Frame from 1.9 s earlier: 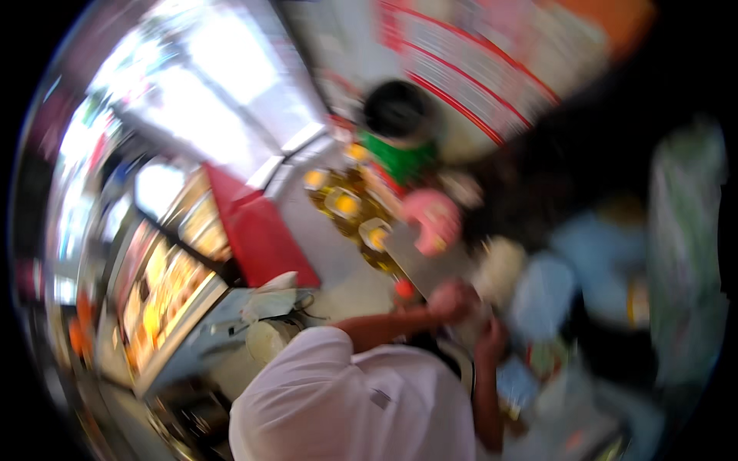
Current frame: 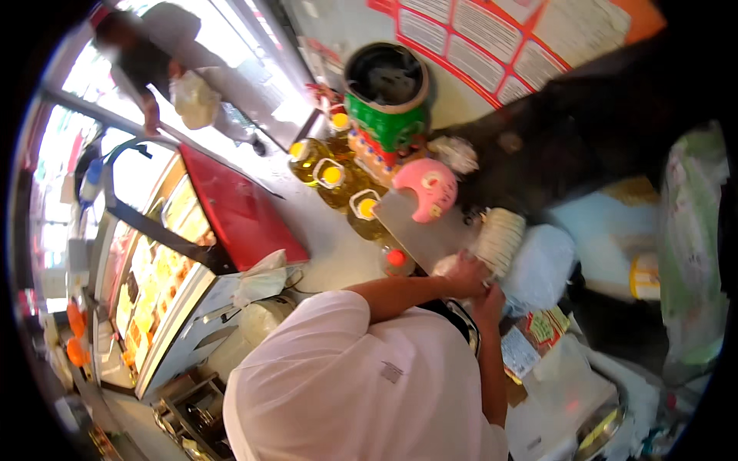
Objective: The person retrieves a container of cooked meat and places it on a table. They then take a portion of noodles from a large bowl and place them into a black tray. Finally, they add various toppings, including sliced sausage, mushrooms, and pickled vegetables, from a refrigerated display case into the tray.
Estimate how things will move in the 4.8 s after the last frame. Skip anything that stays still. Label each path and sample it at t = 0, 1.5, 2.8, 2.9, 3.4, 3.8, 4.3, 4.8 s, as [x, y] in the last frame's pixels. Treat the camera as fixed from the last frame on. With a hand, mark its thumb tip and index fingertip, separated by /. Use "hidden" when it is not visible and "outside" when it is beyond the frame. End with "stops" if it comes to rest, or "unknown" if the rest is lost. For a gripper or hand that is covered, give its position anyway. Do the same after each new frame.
stack of round flatbreads: [450, 274] [453, 300] [451, 274] [451, 273] [471, 292] [477, 288] stops
clear plastic bag: [459, 282] [459, 296] [460, 287] [460, 287] [474, 290] [476, 288] [478, 293] [475, 285]
left hand: [483, 290]/[482, 278] [475, 283]/[476, 278] [478, 290]/[481, 280] [478, 290]/[481, 280] [468, 282]/[479, 265] [468, 278]/[487, 269] [453, 277]/[461, 276] [452, 286]/[457, 286]
right hand: [479, 287]/[485, 285] [478, 291]/[483, 289] [488, 284]/[485, 284] [488, 284]/[485, 284] [496, 293]/[491, 294] [481, 295]/[491, 289] [500, 315]/[502, 315] [451, 289]/[468, 286]

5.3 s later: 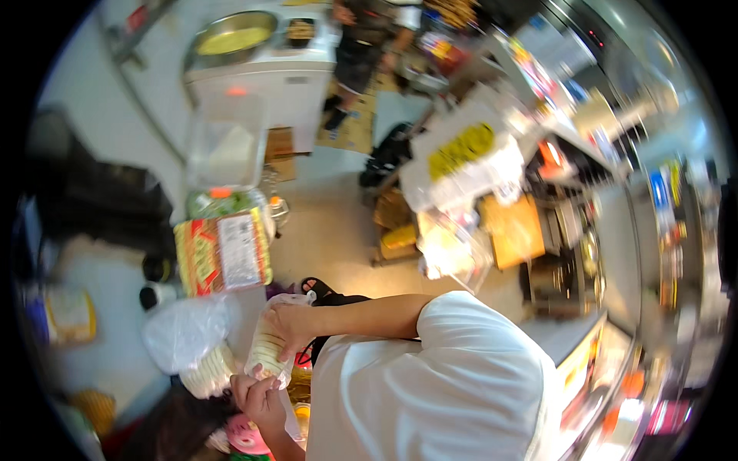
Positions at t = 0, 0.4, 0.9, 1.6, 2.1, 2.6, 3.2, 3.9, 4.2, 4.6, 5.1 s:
stack of round flatbreads: [272, 345] [366, 315] [541, 289] [532, 250] [542, 230] [534, 226] [534, 226] [534, 226] [522, 224] [516, 228] [506, 247]
clear plastic bag: [273, 340] [372, 311] [543, 286] [534, 247] [544, 230] [535, 226] [535, 226] [535, 226] [522, 225] [516, 228] [504, 249]
left hand: [276, 382]/[274, 381] [372, 353]/[371, 348] [529, 296]/[518, 295] [566, 260]/[567, 258] [563, 238]/[561, 237] [520, 238]/[516, 226] [443, 215]/[437, 215] [511, 232]/[508, 223] [532, 231]/[526, 226] [519, 230]/[504, 225] [499, 240]/[482, 241]
right hand: [287, 358]/[270, 317] [358, 334]/[360, 282] [536, 287]/[534, 285] [509, 259]/[510, 245] [535, 232]/[536, 224] [542, 243]/[542, 237] [539, 259]/[540, 257] [542, 222]/[542, 220] [520, 235]/[527, 216] [520, 222]/[520, 217] [516, 232]/[509, 235]

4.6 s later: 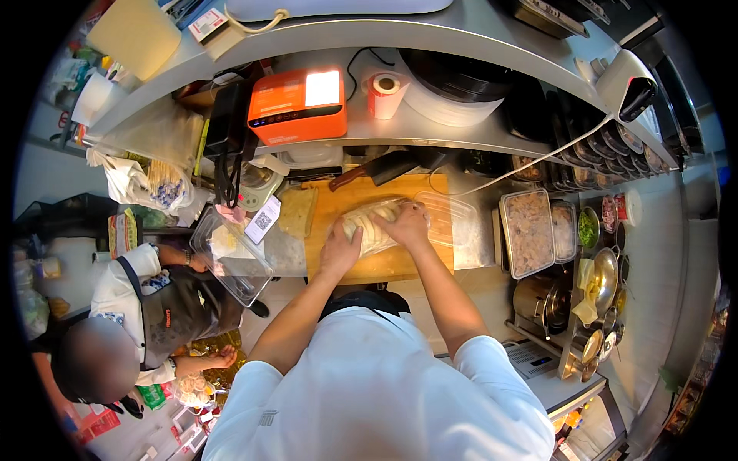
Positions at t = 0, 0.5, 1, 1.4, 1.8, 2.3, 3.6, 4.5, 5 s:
stack of round flatbreads: [371, 226] [356, 254] [351, 245] [351, 220] [341, 221] [341, 221] [341, 221] hidden hidden
clear plastic bag: [375, 226] [357, 256] [353, 257] [361, 237] [382, 262] [340, 256] [197, 290] [138, 199] [158, 95]
left hand: [360, 231]/[341, 219] [326, 241]/[319, 238] [333, 249]/[335, 249] [338, 233]/[328, 240] [368, 262]/[359, 255] [296, 259]/[285, 246] [178, 310]/[180, 316] [123, 234]/[123, 219] [118, 144]/[120, 131]
right hand: [373, 218]/[404, 206] [384, 231]/[376, 235] [391, 238]/[372, 254] [392, 226]/[391, 241] [408, 248]/[407, 255] [384, 262]/[397, 264] [258, 249]/[242, 236] [142, 197]/[151, 182] [146, 85]/[158, 68]

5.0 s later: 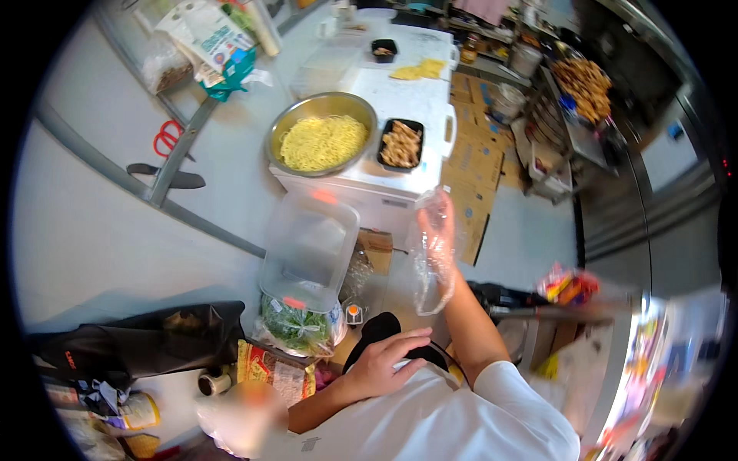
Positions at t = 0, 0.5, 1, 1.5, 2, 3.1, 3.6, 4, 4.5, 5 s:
clear plastic bag: [432, 248] [375, 118] [329, 161] [332, 119] [309, 73] [277, 22] outside outside outside [383, 103]
large handful of yellow noodles: hidden hidden hidden [331, 136] [314, 101] [305, 59] [291, 28] outside [375, 36] [397, 128]
left hand: [421, 361]/[424, 338] [349, 186]/[340, 194] [343, 169]/[334, 175] [345, 160]/[333, 166] [349, 163]/[343, 169] [365, 157]/[359, 162] [388, 160]/[373, 166] [512, 269]/[511, 274] stops
right hand: [414, 216]/[433, 192] [367, 141]/[345, 115] [345, 175]/[317, 176] [326, 129]/[311, 127] [306, 86]/[282, 77] [268, 23]/[255, 23] outside outside outside [384, 115]/[365, 108]

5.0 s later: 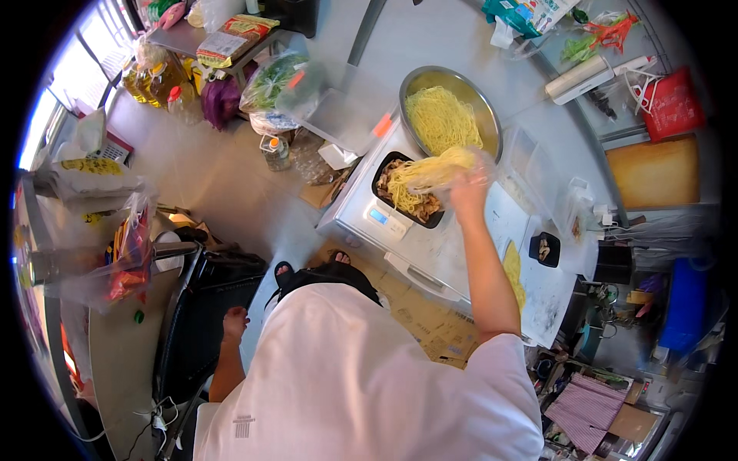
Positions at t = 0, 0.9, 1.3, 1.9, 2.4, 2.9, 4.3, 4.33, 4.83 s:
clear plastic bag: [468, 175] [468, 147] [473, 143] [568, 101] [654, 105] [485, 164] [467, 141] stops
large handful of yellow noodles: [429, 175] [413, 190] stops
small bunch of yellow noodles: hidden hidden [465, 135] [531, 98] [584, 88] [442, 163] [412, 189] stops
left hand: [244, 309]/[244, 309] [318, 261]/[317, 251] [396, 240]/[397, 230] [335, 241]/[333, 230] [257, 342]/[257, 340] [254, 317]/[254, 316] [269, 345]/[266, 342] stops
right hand: [451, 169]/[465, 153] [454, 143]/[459, 135] [465, 135]/[467, 130] [561, 83]/[566, 81] [654, 78]/[655, 74] [477, 146]/[473, 140] [450, 135]/[462, 123] [450, 138]/[461, 125] [454, 153]/[459, 137]

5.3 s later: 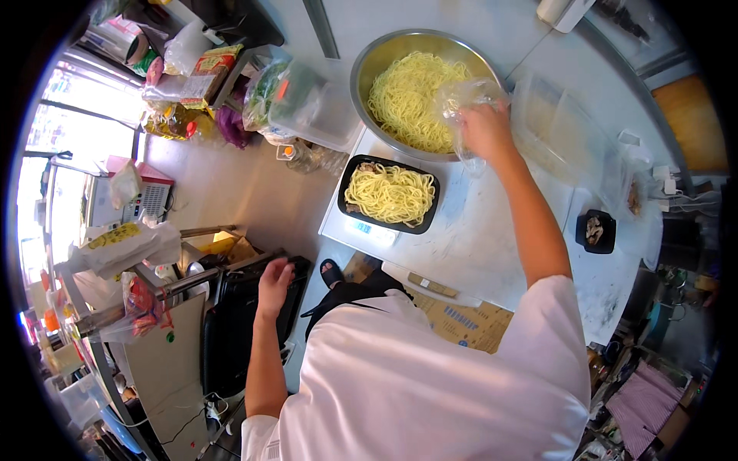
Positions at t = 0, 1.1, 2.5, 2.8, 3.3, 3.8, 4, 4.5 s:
clear plastic bag: [473, 115] [422, 196] hidden [482, 77] [455, 119] [426, 89] stops
black tray with cooked meat: [389, 194] [389, 194] [389, 194] [389, 194] [388, 194] [383, 199] [357, 202] [225, 176]
large handful of yellow noodles: [391, 194] [391, 194] [391, 194] [391, 194] [389, 193] [384, 199] [357, 202] [225, 175]
small bunch of yellow noodles: [392, 192] [392, 192] [392, 192] [392, 192] [390, 192] [386, 198] [361, 201] [230, 174]
few strands of yellow noodles: hidden hidden outside [472, 75] hidden hidden hidden hidden
left hand: [290, 267]/[290, 261] [279, 301]/[278, 297] [293, 325]/[294, 324] [283, 296]/[284, 293] [338, 194]/[341, 195] [346, 212]/[336, 215] [325, 219]/[315, 222] [219, 217]/[213, 230]
right hand: [462, 132]/[462, 125] [449, 197]/[451, 182] unknown

